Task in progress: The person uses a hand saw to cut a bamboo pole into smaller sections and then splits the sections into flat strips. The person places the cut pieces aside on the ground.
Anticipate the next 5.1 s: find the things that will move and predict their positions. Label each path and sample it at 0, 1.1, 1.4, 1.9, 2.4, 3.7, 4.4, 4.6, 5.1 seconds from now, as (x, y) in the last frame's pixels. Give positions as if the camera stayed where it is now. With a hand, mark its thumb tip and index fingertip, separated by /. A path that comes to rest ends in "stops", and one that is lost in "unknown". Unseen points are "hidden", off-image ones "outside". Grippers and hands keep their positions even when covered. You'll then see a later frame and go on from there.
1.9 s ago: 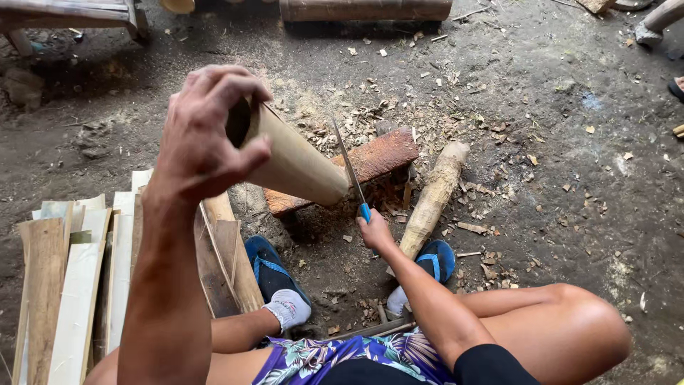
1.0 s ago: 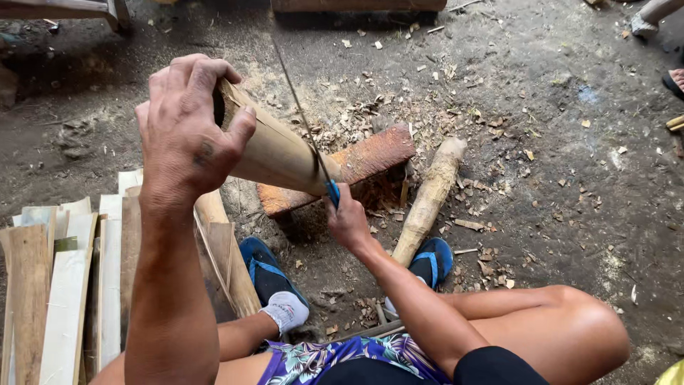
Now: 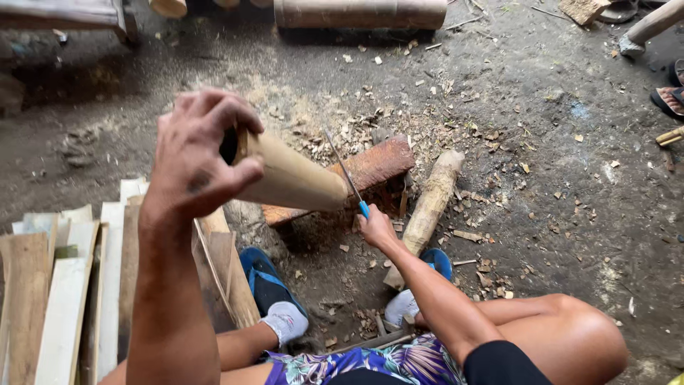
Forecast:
hollow bamboo tube section: (289, 173) (319, 158) (332, 156) (330, 154) (310, 149) (287, 156) (301, 147) (293, 144) (300, 155)
machete with a blue handle: (348, 180) (356, 174) (354, 177) (351, 176) (326, 144) (318, 150) (348, 171) (353, 176) (360, 174)
left hand: (250, 162)/(251, 126) (303, 148)/(289, 82) (325, 113)/(313, 77) (326, 111)/(320, 76) (283, 118)/(276, 86) (258, 125)/(249, 107) (283, 110)/(261, 74) (278, 108)/(237, 56) (273, 128)/(259, 77)
right hand: (354, 209)/(363, 208) (357, 214)/(364, 216) (360, 221)/(366, 223) (358, 222)/(364, 222) (346, 203)/(350, 193) (337, 205)/(345, 203) (352, 214)/(360, 218) (353, 217)/(362, 222) (362, 219)/(369, 219)

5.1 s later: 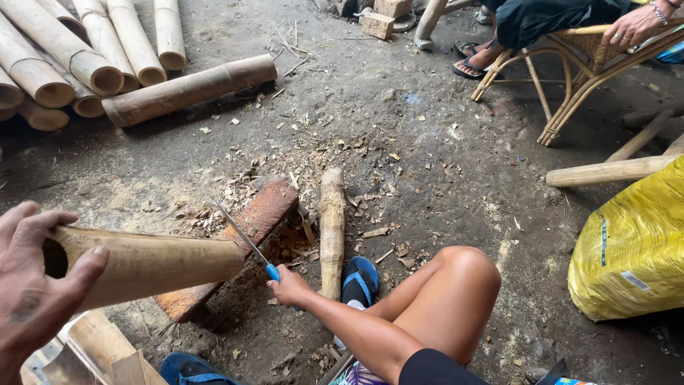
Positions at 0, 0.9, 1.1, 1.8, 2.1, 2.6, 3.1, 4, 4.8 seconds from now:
hollow bamboo tube section: (147, 265) (125, 282) (133, 279) (127, 282) (124, 285) (122, 286) (137, 284) (134, 274) (125, 282)
machete with a blue handle: (247, 242) (210, 259) (224, 249) (242, 253) (200, 263) (197, 262) (191, 236) (238, 248) (194, 243)
left hand: (101, 257)/(62, 218) (80, 277)/(52, 242) (77, 281)/(48, 246) (62, 284)/(34, 254) (61, 301)/(44, 263) (63, 318)/(55, 278) (105, 282)/(39, 233) (112, 271)/(56, 221) (59, 283)/(27, 263)
right hand: (268, 281)/(276, 277) (248, 283)/(252, 273) (254, 284)/(261, 276) (257, 282)/(265, 274) (246, 283)/(249, 277) (244, 284)/(246, 276) (235, 286)/(241, 276) (265, 284)/(277, 275) (252, 279)/(256, 272)

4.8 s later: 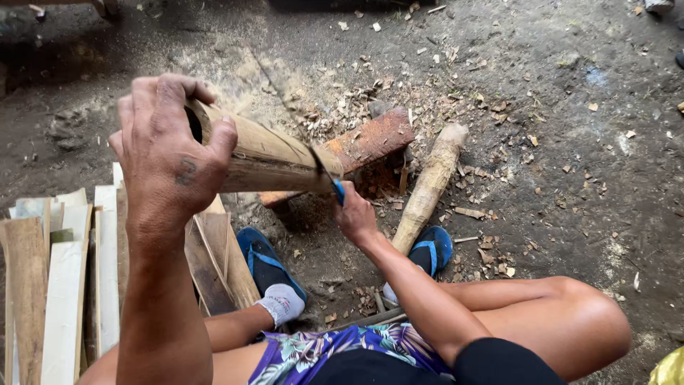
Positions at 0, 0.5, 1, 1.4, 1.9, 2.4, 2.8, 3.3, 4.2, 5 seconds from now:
hollow bamboo tube section: (267, 156) (273, 160) (282, 163) (267, 157) (263, 155) (265, 151) (267, 152) (265, 150) (278, 147) (272, 165)
machete with a blue handle: (308, 141) (334, 156) (341, 168) (302, 156) (311, 159) (327, 132) (320, 115) (322, 104) (334, 164) (327, 155)
left hand: (220, 132)/(202, 101) (224, 123)/(202, 95) (241, 152)/(220, 97) (229, 153)/(213, 112) (224, 149)/(216, 121) (227, 130)/(216, 105) (232, 122)/(219, 96) (224, 126)/(213, 103) (249, 125)/(200, 65) (232, 141)/(215, 114)
right hand: (343, 198)/(349, 193) (340, 209)/(349, 204) (343, 211)/(354, 206) (330, 199)/(333, 191) (335, 194)/(339, 188) (338, 189)/(347, 184) (339, 188)/(344, 184) (339, 174)/(345, 173) (342, 208)/(350, 207) (339, 199)/(345, 191)

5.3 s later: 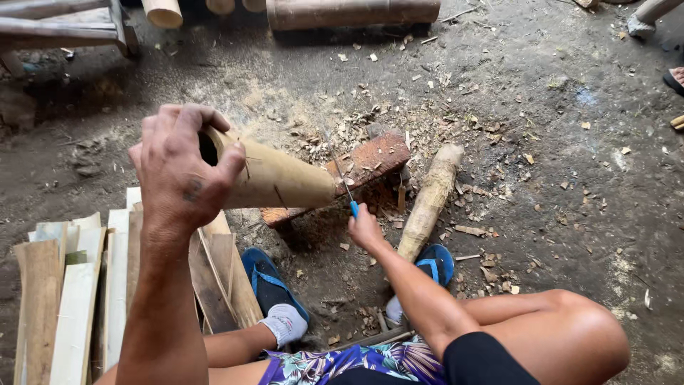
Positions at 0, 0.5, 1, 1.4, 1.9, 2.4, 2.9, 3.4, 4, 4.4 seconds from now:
machete with a blue handle: (341, 176) (332, 179) (330, 166) (334, 174) (330, 170) (329, 137) (324, 144) (329, 136) (340, 156) (339, 120)
left hand: (231, 152)/(216, 128) (219, 148)/(204, 128) (234, 159)/(224, 133) (230, 162)/(225, 143) (238, 159)/(238, 141) (253, 157)/(252, 136) (249, 153)/(247, 134) (236, 170)/(234, 155) (254, 160)/(253, 144) (253, 161)/(253, 144)
right hand: (347, 214)/(355, 211) (339, 211)/(348, 207) (341, 212)/(349, 208) (345, 212)/(352, 208) (347, 212)/(352, 209) (346, 199)/(354, 202) (345, 205)/(352, 205) (350, 200)/(360, 202) (350, 199)/(356, 204) (351, 194)/(355, 201)

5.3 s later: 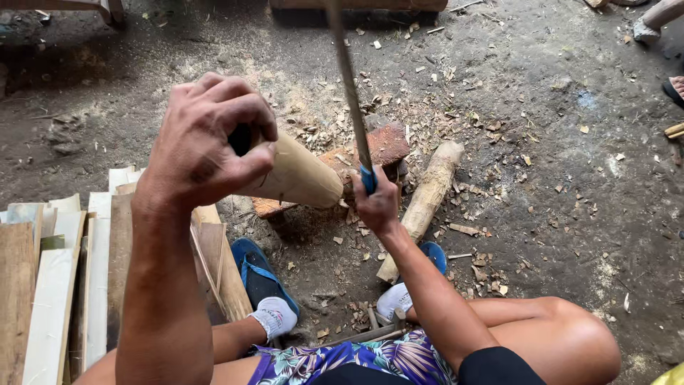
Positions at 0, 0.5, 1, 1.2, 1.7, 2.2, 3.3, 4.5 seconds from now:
hollow bamboo tube section: (289, 169) (276, 163) (269, 174) (241, 151) (289, 121) (350, 210) (341, 189) (283, 135)
machete with a blue handle: (354, 107) (333, 153) (342, 174) (342, 169) (355, 132) (341, 126) (430, 102) (375, 184)
left hand: (266, 152)/(267, 138) (229, 118)/(225, 114) (208, 135)/(194, 118) (186, 127)/(159, 118) (286, 90)/(226, 64) (359, 254)/(327, 197) (356, 218)/(324, 159) (278, 105)/(228, 42)
right hand: (358, 183)/(362, 191) (339, 208)/(347, 206) (348, 224)/(353, 222) (352, 218)/(358, 218) (371, 197)/(378, 195) (371, 211)/(373, 196) (394, 185)/(388, 182) (371, 207)/(377, 193)

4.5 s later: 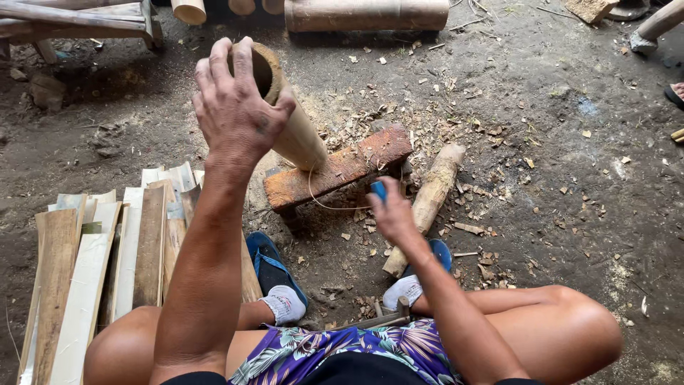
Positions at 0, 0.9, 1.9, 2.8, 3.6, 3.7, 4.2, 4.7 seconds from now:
hollow bamboo tube section: (286, 118) (311, 112) (326, 120) (339, 136) (341, 118) (347, 125) (351, 124) (306, 143)
machete with a blue handle: (376, 176) (356, 112) (340, 87) (417, 89) (349, 77) (349, 85) (373, 80) (287, 112)
left hand: (282, 92)/(242, 40) (336, 139)/(269, 52) (347, 158)/(295, 77) (352, 167)/(312, 90) (359, 156)/(309, 73) (361, 168)/(309, 91) (379, 155)/(324, 92) (332, 183)/(276, 116)
right hand: (372, 198)/(378, 186) (369, 180)/(372, 167) (373, 183)/(375, 166) (417, 202)/(425, 176) (373, 163)/(378, 160) (362, 179)/(367, 179) (390, 166)/(400, 168) (341, 216)/(349, 184)

